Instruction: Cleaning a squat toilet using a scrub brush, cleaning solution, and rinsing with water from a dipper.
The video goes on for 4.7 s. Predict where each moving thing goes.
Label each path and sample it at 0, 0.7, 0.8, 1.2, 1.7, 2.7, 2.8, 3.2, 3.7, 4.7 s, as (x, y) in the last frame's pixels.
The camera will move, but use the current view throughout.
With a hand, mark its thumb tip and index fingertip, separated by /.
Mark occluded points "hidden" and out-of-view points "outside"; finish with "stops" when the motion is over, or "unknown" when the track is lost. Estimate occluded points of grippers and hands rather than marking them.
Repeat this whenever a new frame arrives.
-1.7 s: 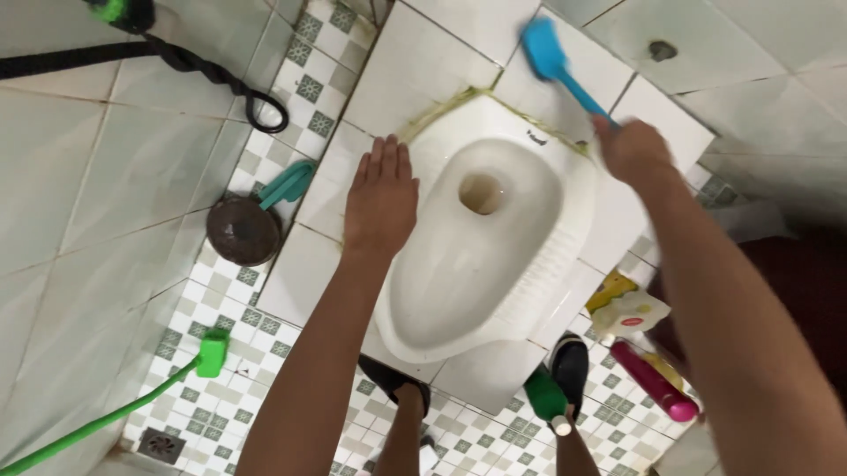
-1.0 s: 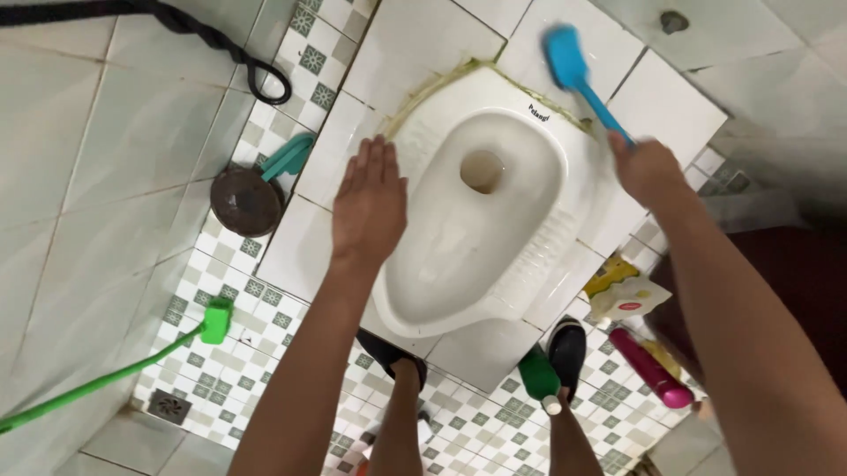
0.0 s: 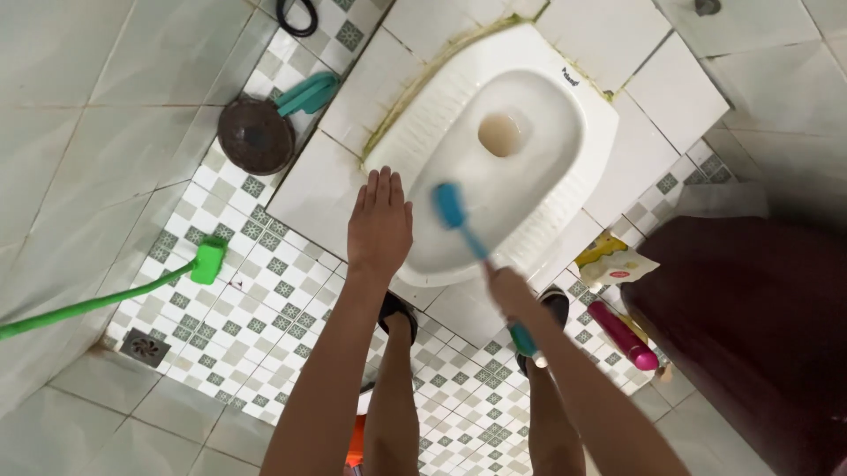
blue scrub brush: (474, 245) (519, 218) (521, 225) (540, 213) (567, 188) (422, 225) (455, 212) (439, 229) (427, 181) (602, 194)
left hand: (408, 204)/(392, 175) (420, 223)/(408, 194) (426, 224)/(412, 195) (456, 226)/(443, 195) (464, 232)/(452, 201) (473, 255)/(462, 224) (464, 249)/(452, 218) (402, 241)/(388, 213) (375, 245)/(360, 219) (499, 253)/(488, 223)
right hand: (486, 264)/(495, 296) (531, 232)/(550, 262) (539, 237)/(564, 261) (554, 235)/(581, 257) (579, 206)/(601, 239) (459, 280)/(465, 312) (460, 248)/(457, 276) (448, 261)/(456, 284) (443, 209)/(462, 232) (582, 238)/(592, 238)

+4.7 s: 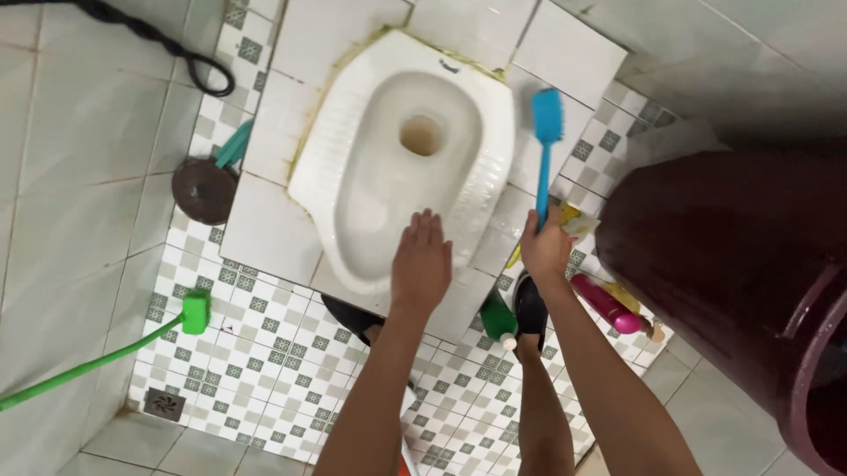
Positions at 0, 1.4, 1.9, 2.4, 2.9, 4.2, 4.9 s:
blue scrub brush: (545, 165) (555, 126) stops
left hand: (448, 241)/(433, 216) outside outside outside outside (842, 372)/(809, 341) (669, 238)/(694, 242)
right hand: (532, 211)/(546, 209) outside outside outside outside outside (793, 324)/(789, 296)

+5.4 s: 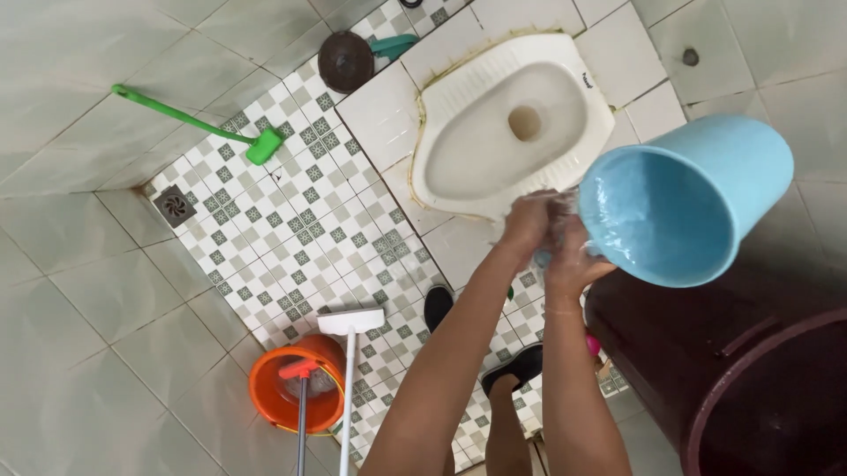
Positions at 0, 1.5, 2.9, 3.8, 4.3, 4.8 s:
light blue water dipper: (684, 201) outside outside (700, 170) (781, 57) outside
left hand: (554, 196)/(568, 201) (637, 252)/(617, 255) (700, 264)/(710, 257) (557, 175)/(544, 171) (556, 171)/(545, 166) (622, 211)/(612, 208)
right hand: (574, 221)/(602, 212) (782, 400)/(812, 398) (722, 309)/(710, 322) (626, 179)/(624, 183) (655, 142)/(679, 130) (728, 256)/(752, 252)

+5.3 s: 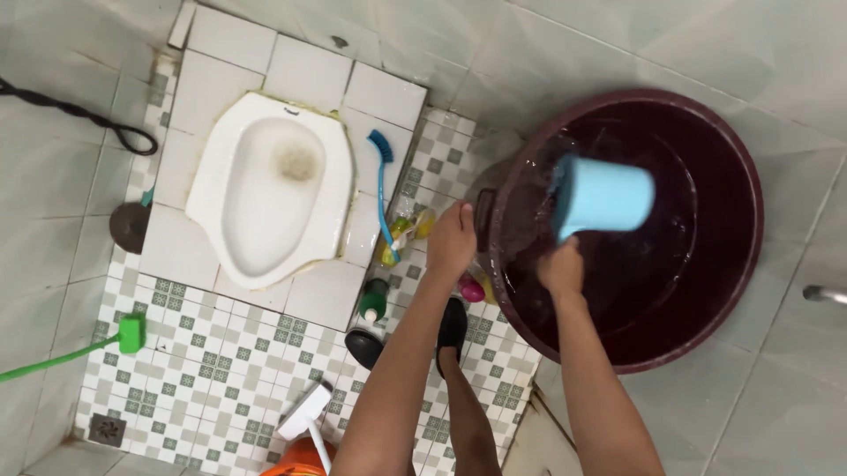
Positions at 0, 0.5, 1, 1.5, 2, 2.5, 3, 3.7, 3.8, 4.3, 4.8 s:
light blue water dipper: (602, 196) (589, 227) (526, 177) (354, 237) (242, 258) (169, 145) (361, 122) (539, 215) (519, 223) (547, 203) (351, 203)
left hand: (466, 203)/(466, 201) (488, 209)/(477, 196) (452, 209)/(468, 207) (360, 252)/(361, 247) (254, 288)/(262, 281) (216, 233)/(221, 225) (319, 222)/(333, 220) (456, 234)/(448, 223) (460, 239)/(456, 231) (426, 226)/(443, 228) (348, 235)/(359, 222)
right hand: (549, 254)/(567, 244) (556, 278)/(560, 292) (458, 244)/(463, 255) (351, 306)/(355, 307) (259, 322)/(275, 318) (202, 233)/(216, 226) (345, 218)/(357, 207) (521, 268)/(526, 263) (510, 264)/(511, 270) (508, 280)/(510, 291) (336, 278)/(344, 282)

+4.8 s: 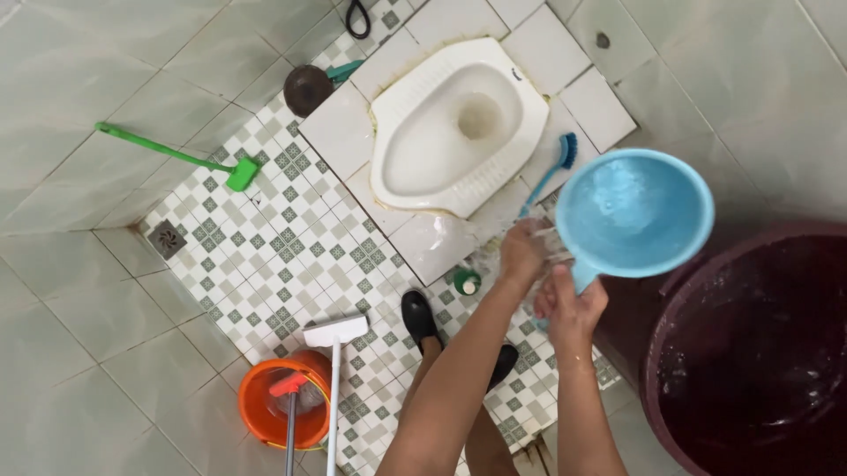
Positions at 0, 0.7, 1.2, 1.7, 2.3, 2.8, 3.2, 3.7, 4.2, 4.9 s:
light blue water dipper: (633, 216) (545, 180) (591, 121) (775, 229) (696, 315) (757, 375) (593, 308) (366, 289) (291, 298) (537, 409)
left hand: (540, 229)/(548, 223) (482, 194)/(477, 189) (496, 195)/(490, 190) (573, 244)/(564, 234) (650, 324)/(640, 313) (619, 323)/(625, 327) (506, 307)/(518, 304) (336, 311)/(341, 309) (294, 332)/(295, 322) (482, 384)/(476, 375)
right hand: (561, 267)/(561, 274) (507, 210)/(509, 215) (538, 196)/(552, 186) (667, 275)/(683, 271) (659, 342)/(658, 343) (658, 405)/(652, 409) (513, 355)/(526, 338) (360, 348)/(368, 339) (315, 364)/(323, 357) (518, 462)/(515, 452)

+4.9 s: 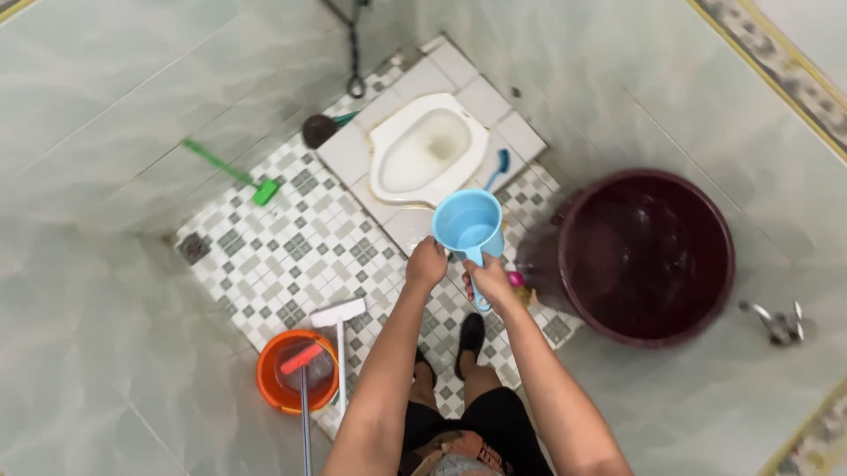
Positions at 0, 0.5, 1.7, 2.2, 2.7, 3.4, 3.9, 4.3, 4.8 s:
light blue water dipper: (468, 226) (595, 237) (621, 176) (576, 132) (480, 136) (497, 72) (430, 45) (485, 81) (640, 178)
left hand: (439, 243)/(436, 246) (531, 256)/(528, 254) (545, 209)/(546, 214) (524, 181)/(532, 182) (461, 172)/(461, 181) (426, 142)/(420, 146) (411, 138)/(407, 142) (456, 152)/(457, 156) (570, 194)/(556, 196)
right hand: (465, 262)/(463, 262) (562, 274)/(566, 272) (594, 224)/(596, 234) (535, 183)/(538, 176) (476, 173)/(473, 177) (486, 120)/(492, 117) (436, 114)/(438, 101) (479, 143)/(482, 139) (608, 215)/(614, 217)

